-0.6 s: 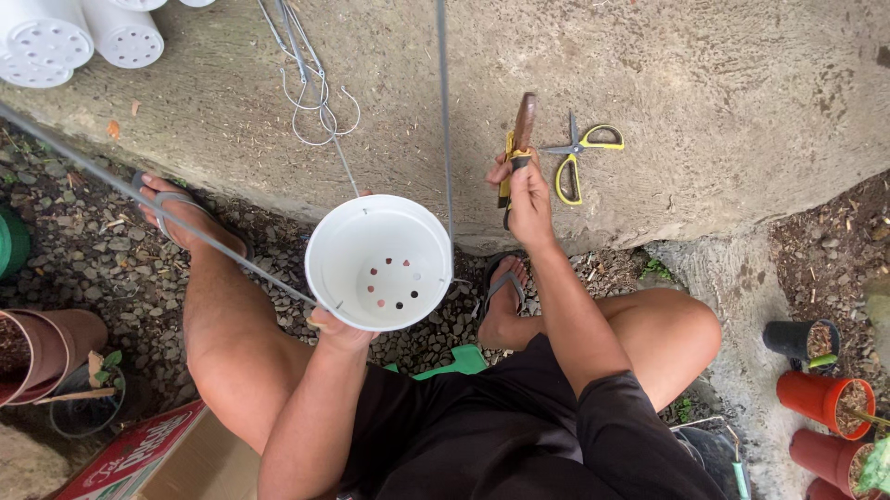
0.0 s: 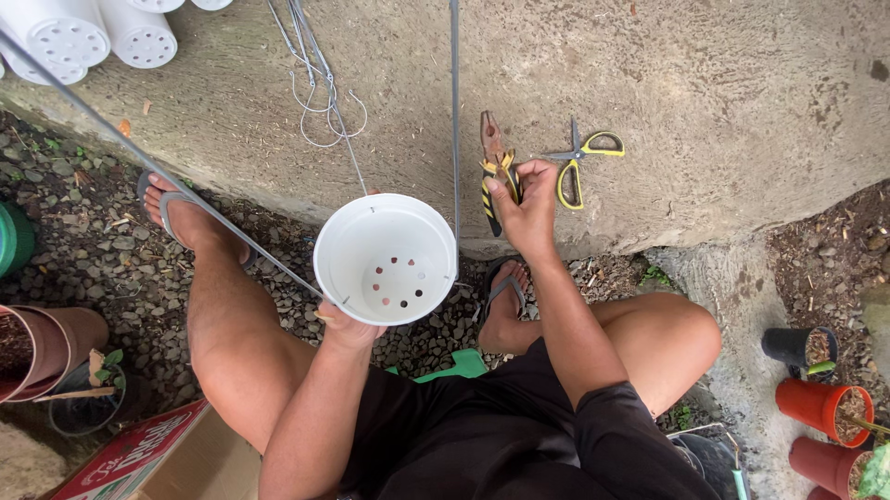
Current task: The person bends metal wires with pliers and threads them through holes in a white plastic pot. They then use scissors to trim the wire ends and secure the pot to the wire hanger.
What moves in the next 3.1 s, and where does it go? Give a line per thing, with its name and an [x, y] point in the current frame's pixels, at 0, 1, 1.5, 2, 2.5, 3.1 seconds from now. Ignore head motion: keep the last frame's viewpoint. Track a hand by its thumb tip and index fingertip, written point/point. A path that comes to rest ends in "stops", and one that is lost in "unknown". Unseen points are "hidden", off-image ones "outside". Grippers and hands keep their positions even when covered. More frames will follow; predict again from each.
white plastic pot with hanger wires: [385, 260] [390, 258] [398, 254] [420, 264] [418, 269] [437, 268]
pliers with yellow and black handles: [496, 167] [505, 161] [516, 155] [526, 145] [545, 171] [495, 161]
left hand: [322, 312]/[378, 199] [334, 311]/[376, 232] [357, 294]/[381, 227] [356, 308]/[402, 224] [349, 314]/[414, 216] [375, 308]/[417, 217]
right hand: [491, 180]/[517, 169] [498, 141]/[494, 164] [500, 151]/[513, 144] [513, 164]/[514, 159] [571, 201]/[545, 179] [544, 173]/[529, 134]

